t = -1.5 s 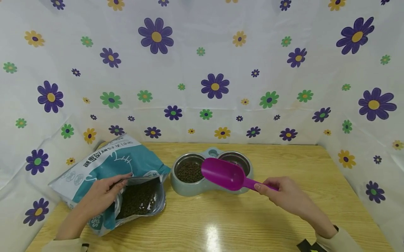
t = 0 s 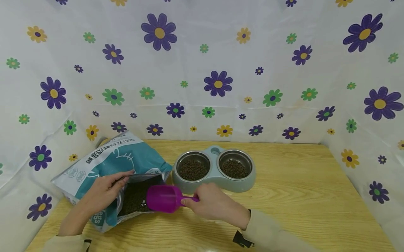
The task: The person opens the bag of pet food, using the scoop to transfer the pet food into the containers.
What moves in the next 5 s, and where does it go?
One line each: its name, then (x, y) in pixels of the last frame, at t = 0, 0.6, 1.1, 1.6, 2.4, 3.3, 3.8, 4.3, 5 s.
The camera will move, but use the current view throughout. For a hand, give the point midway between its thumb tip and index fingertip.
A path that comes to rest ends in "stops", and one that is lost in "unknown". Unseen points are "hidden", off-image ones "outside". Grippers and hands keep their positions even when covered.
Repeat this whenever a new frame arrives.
purple plastic scoop: (170, 200) (159, 200) (155, 198) (158, 199) (171, 195) (206, 176) (233, 170) (250, 164) (253, 164)
right hand: (186, 200) (173, 198) (171, 201) (179, 205) (195, 202) (226, 187) (248, 180) (259, 173) (259, 172)

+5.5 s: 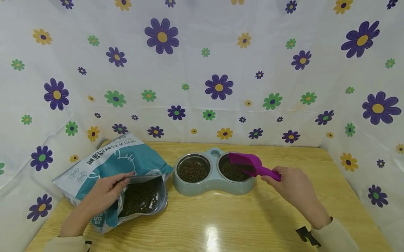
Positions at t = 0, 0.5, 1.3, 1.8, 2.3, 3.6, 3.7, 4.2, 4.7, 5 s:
purple plastic scoop: (252, 165) (253, 164) (233, 173) (198, 192) (181, 197) (157, 200) (156, 199) (159, 200) (161, 201) (162, 195)
right hand: (257, 177) (258, 178) (246, 182) (220, 196) (199, 197) (172, 196) (172, 197) (178, 200) (183, 203) (187, 200)

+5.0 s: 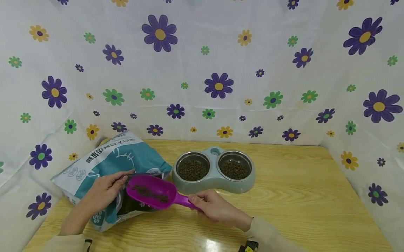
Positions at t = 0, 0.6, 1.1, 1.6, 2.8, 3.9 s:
purple plastic scoop: (161, 194) (170, 181) (204, 169) (243, 161) (252, 159) (254, 157)
right hand: (186, 198) (195, 189) (223, 178) (254, 170) (256, 170) (258, 171)

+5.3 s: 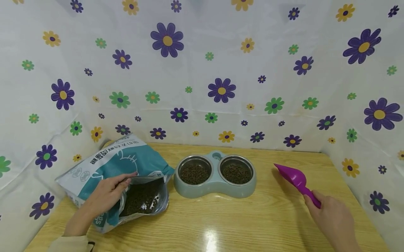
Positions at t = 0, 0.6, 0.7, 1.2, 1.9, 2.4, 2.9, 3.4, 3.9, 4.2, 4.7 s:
teal and white pet food bag: (118, 180) (119, 180) (119, 180) (120, 180) (120, 179) (120, 177) (117, 179) (115, 179) (102, 163) stops
left hand: (134, 172) (134, 173) (134, 173) (136, 177) (135, 207) (128, 218) (121, 226) (115, 219) (54, 155) (36, 142) (44, 141)
right hand: (295, 192) (290, 201) (290, 202) (286, 210) (254, 185) (193, 175) (161, 182) (159, 173) (143, 122) (133, 111) (131, 113)

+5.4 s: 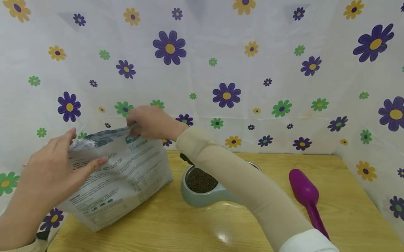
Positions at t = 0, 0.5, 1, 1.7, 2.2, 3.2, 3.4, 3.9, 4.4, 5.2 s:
left hand: (89, 144) (83, 148) (92, 150) (100, 145) (100, 144) (106, 143) (107, 142) (92, 152) (93, 159) unknown
right hand: (129, 131) (132, 130) (131, 131) (124, 133) (126, 133) (123, 135) (123, 136) (119, 139) (113, 145) unknown

